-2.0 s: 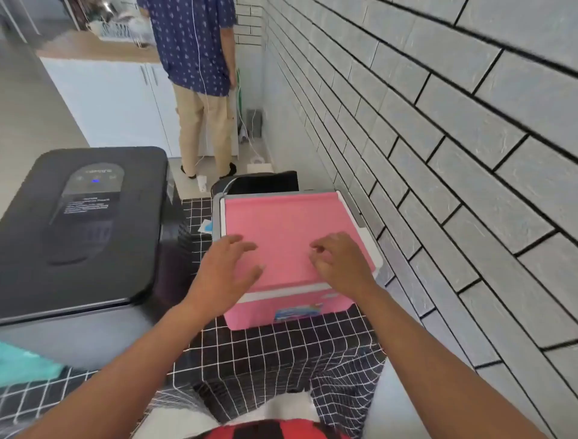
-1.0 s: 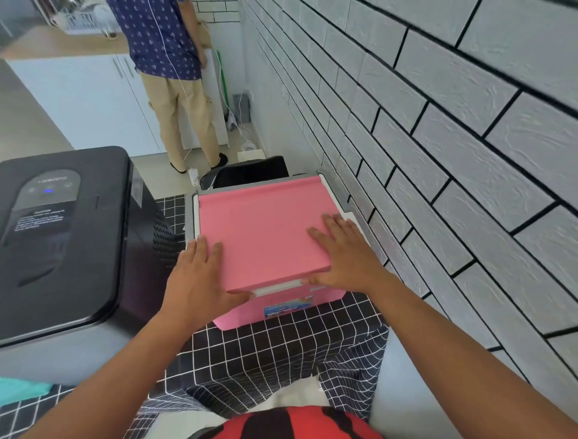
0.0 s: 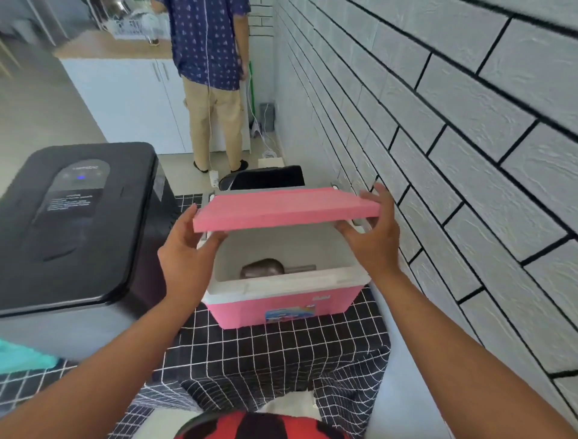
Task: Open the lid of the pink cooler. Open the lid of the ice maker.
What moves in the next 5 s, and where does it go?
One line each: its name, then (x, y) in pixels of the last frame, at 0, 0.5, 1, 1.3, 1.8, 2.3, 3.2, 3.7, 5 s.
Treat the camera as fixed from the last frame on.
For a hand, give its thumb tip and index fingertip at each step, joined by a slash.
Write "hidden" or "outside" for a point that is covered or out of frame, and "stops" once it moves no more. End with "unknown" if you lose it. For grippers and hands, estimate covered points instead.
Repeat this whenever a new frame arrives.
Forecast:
pink and white cooler lid: (286, 208) (278, 163) (269, 144) (269, 160) (269, 167) stops
black ice maker lid: (61, 243) (61, 243) (61, 243) (61, 243) (61, 243) (61, 243) (54, 239) (48, 168) (50, 139)
left hand: (226, 230)/(200, 208) (244, 191)/(199, 175) (244, 186)/(212, 156) (243, 183)/(224, 165) (238, 187)/(224, 173) (113, 236)/(111, 232) outside outside (52, 198)/(62, 176)
right hand: (334, 221)/(370, 186) (314, 188)/(340, 165) (310, 184)/(333, 160) (306, 181)/(330, 166) (304, 190)/(310, 175) (163, 242)/(173, 224) (61, 302)/(103, 241) (51, 163)/(90, 155) (181, 217)/(186, 198)

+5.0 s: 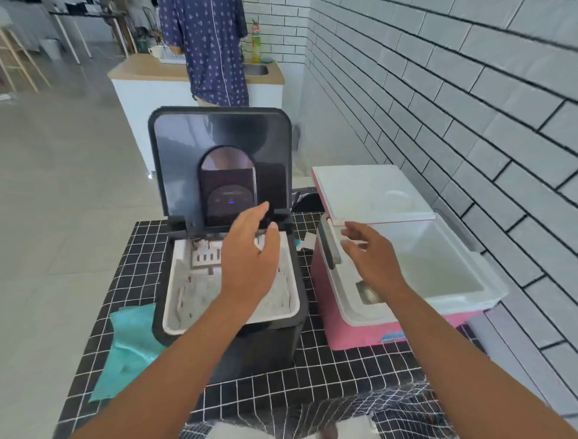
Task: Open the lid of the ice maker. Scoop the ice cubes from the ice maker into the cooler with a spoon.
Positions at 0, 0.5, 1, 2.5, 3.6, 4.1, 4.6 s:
metal ice scoop: (369, 292) (369, 292) (365, 295) (304, 246) (236, 296) (229, 298) (230, 291)
left hand: (270, 224)/(267, 203) (357, 255)/(327, 238) (345, 259)/(324, 235) (176, 266)/(167, 275) (181, 269)/(176, 271) (180, 270)/(178, 271) (180, 273)/(176, 280)
right hand: (343, 241)/(343, 223) (397, 248)/(390, 238) (391, 292)/(381, 283) (334, 257)/(339, 248) (263, 284)/(257, 280) (255, 295)/(253, 287) (260, 292)/(262, 284)

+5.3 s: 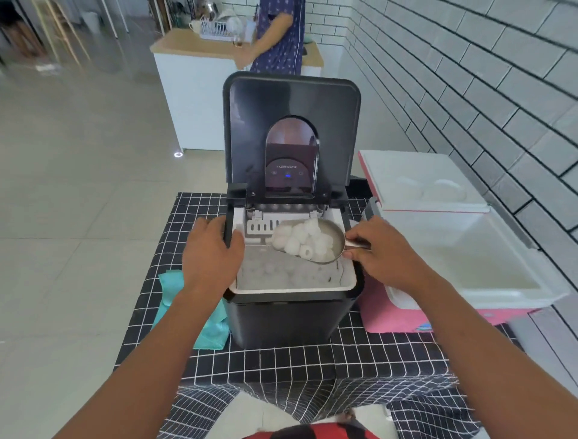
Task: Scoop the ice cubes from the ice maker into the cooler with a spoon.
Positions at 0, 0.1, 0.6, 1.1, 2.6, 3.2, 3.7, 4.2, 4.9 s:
metal ice scoop: (312, 241) (329, 233) (457, 233) (460, 261) (343, 224) (313, 261) (296, 269) (283, 269) (288, 257)
left hand: (236, 228)/(231, 228) (245, 219)/(240, 208) (400, 211)/(398, 215) (396, 246)/(385, 228) (242, 248)/(231, 224) (237, 250)/(226, 222) stops
right hand: (341, 254)/(345, 247) (357, 250)/(365, 246) (485, 252)/(500, 252) (490, 268)/(485, 267) (380, 222)/(376, 222) (325, 238)/(323, 245) (322, 257)/(319, 257) (304, 268)/(303, 262) (317, 263)/(317, 257)

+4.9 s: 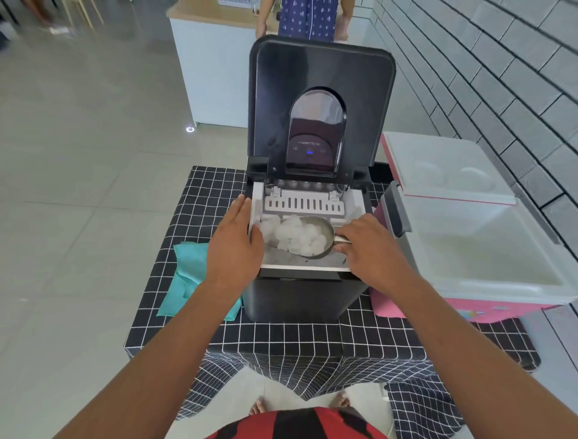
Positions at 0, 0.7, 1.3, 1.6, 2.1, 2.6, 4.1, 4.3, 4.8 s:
metal ice scoop: (304, 236) (354, 214) (466, 236) (469, 265) (460, 248) (436, 203) (296, 241) (299, 244) (307, 235)
left hand: (252, 223)/(245, 197) (267, 222)/(257, 195) (426, 215)/(421, 200) (414, 236)/(405, 203) (415, 234)/(405, 205) (344, 207)/(337, 182) (254, 218)/(244, 188) stops
right hand: (334, 244)/(334, 237) (385, 229)/(396, 236) (497, 251)/(497, 255) (495, 266)/(490, 264) (491, 262)/(485, 264) (470, 219)/(472, 218) (319, 249)/(320, 246) (324, 252)/(324, 246) (332, 249)/(337, 250)

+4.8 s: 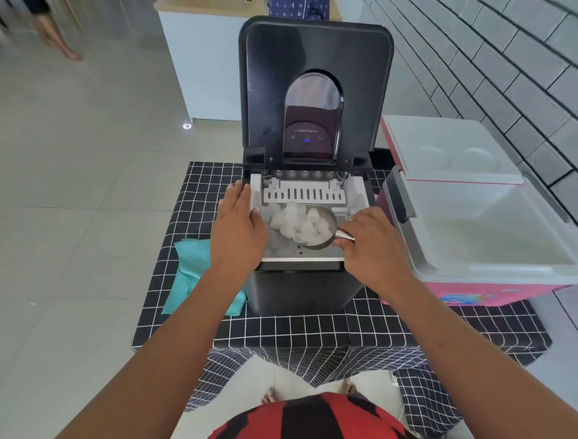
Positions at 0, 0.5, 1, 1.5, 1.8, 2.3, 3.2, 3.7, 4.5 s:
metal ice scoop: (308, 226) (323, 222) (376, 202) (473, 218) (479, 235) (474, 234) (417, 168) (337, 226) (300, 239)
left hand: (252, 208)/(244, 183) (253, 208)/(244, 185) (313, 188)/(309, 162) (429, 205)/(419, 192) (416, 215)/(406, 184) (419, 212)/(409, 184) (313, 186)/(314, 164) (254, 208)/(243, 178) (252, 208)/(242, 177)
right hand: (335, 239)/(339, 240) (353, 239)/(356, 235) (408, 224)/(410, 217) (501, 235)/(505, 231) (503, 245)/(511, 240) (507, 243)/(505, 247) (453, 182)/(453, 168) (353, 198)/(351, 207) (326, 235)/(328, 231)

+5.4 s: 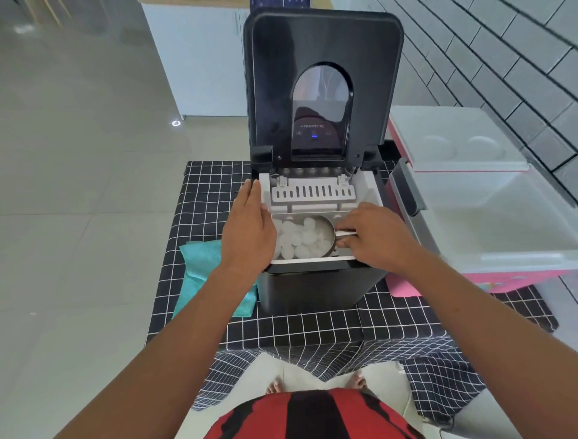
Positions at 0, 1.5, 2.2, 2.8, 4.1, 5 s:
metal ice scoop: (309, 236) (452, 183) (491, 225) (500, 197) (343, 236) (304, 235)
left hand: (261, 203)/(252, 178) (393, 172)/(388, 146) (424, 209)/(417, 176) (436, 207)/(426, 178) (265, 214)/(255, 180) (260, 208)/(254, 180)
right hand: (335, 236)/(330, 228) (487, 198)/(500, 203) (517, 238)/(523, 243) (522, 221)/(528, 229) (358, 216)/(356, 217) (330, 236)/(327, 231)

